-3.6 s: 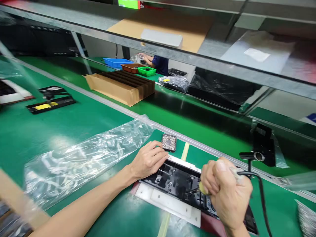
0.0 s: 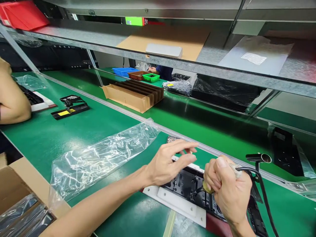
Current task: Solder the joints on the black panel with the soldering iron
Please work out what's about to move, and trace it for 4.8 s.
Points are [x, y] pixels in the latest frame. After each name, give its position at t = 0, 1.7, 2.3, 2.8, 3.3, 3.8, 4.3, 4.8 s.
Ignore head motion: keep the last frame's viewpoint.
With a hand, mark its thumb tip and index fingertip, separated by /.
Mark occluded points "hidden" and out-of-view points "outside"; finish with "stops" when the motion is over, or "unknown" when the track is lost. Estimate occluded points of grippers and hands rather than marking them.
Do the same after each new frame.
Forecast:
corded soldering iron with yellow collar: [222, 180] [226, 176] [226, 175] [227, 177] [226, 176] [226, 177] [228, 178] [219, 182]
left hand: [196, 158]/[201, 146] [244, 189]/[236, 173] [239, 189]/[237, 173] [239, 190]/[236, 174] [241, 191]/[237, 176] [242, 191]/[237, 177] [243, 193]/[236, 177] [201, 164]/[204, 156]
right hand: [216, 159]/[222, 182] [212, 164]/[220, 190] [210, 165]/[224, 191] [210, 166]/[225, 192] unknown

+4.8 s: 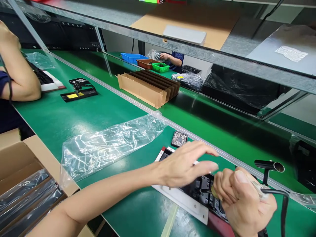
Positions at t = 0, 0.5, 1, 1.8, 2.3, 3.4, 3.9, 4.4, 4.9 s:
corded soldering iron with yellow collar: [236, 190] [232, 190] [230, 190] stops
left hand: [217, 168]/[219, 159] [180, 165]/[180, 160] [180, 167]/[179, 164] stops
right hand: [235, 169]/[239, 198] [234, 169]/[241, 200] [237, 175]/[245, 203] [241, 180]/[245, 206] [241, 182]/[244, 207] [241, 181]/[244, 207] [241, 180]/[244, 206] [238, 180]/[244, 206] [239, 178]/[242, 204]

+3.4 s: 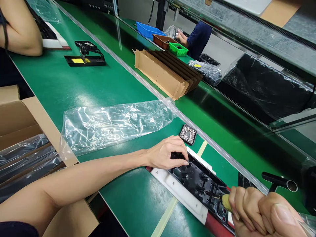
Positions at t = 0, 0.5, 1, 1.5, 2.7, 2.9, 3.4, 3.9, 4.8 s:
corded soldering iron with yellow collar: [252, 210] [252, 210] [252, 210] [251, 208] [251, 205] [251, 205] [251, 202] [266, 211] [259, 202]
right hand: [272, 203]/[269, 232] [274, 203]/[270, 231] [270, 202]/[269, 231] [272, 200]/[269, 228] [275, 194]/[269, 217] [278, 190]/[268, 208] [259, 180]/[264, 214] [292, 194]/[288, 232] [271, 183]/[268, 214]

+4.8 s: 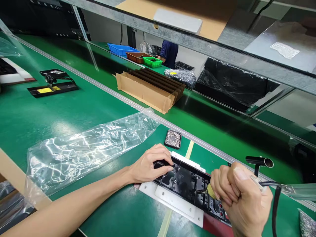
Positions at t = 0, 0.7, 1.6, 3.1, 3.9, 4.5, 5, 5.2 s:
corded soldering iron with yellow collar: [230, 188] [227, 186] [225, 183] [222, 181] [232, 195] [252, 173] [242, 173] [239, 172]
right hand: [234, 166]/[239, 196] [228, 162]/[236, 194] [225, 161]/[233, 190] [222, 159]/[231, 187] [242, 183]/[248, 208] [262, 151]/[264, 180] [249, 152]/[251, 181] [244, 152]/[246, 180]

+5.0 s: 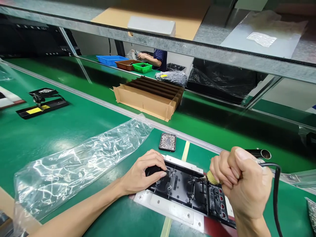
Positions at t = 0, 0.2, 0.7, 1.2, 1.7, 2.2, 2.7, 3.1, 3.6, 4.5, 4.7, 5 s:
corded soldering iron with yellow collar: [229, 172] [227, 171] [220, 171] [219, 171] [218, 172] [223, 170] [221, 170] [219, 170] [221, 167] stops
left hand: [166, 173]/[167, 172] [166, 173]/[167, 172] [165, 173]/[167, 172] [165, 172]/[166, 172] [165, 171]/[166, 172] [164, 171]/[164, 173] [166, 173]/[167, 171] [166, 173]/[167, 171] [163, 172]/[164, 171] [165, 171]/[166, 172] [165, 170]/[167, 169] [222, 168]/[217, 138]
right hand: [234, 148]/[240, 178] [229, 149]/[235, 178] [219, 149]/[228, 179] [217, 147]/[223, 175] [215, 147]/[221, 174] [218, 148]/[218, 173] [215, 147]/[219, 172] [214, 147]/[218, 172] [214, 145]/[215, 167] [215, 145]/[217, 172] [214, 145]/[217, 172] [212, 146]/[214, 170]

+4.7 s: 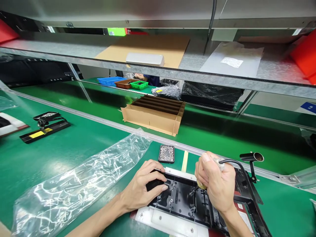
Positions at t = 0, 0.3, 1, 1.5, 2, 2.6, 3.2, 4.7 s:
corded soldering iron with yellow collar: [210, 172] [211, 172] [210, 167] stops
left hand: [165, 182]/[166, 181] [210, 172]/[206, 146] [233, 174]/[224, 166] [229, 173]/[219, 165] [229, 173]/[220, 165] [229, 175]/[220, 164] [232, 177]/[219, 166] [230, 176]/[219, 167]
right hand: [203, 152]/[209, 178] [201, 153]/[207, 176] [195, 157]/[207, 174] [197, 156]/[208, 175] [197, 153]/[208, 174] [198, 155]/[206, 174] [198, 153]/[204, 174] [200, 158]/[205, 173]

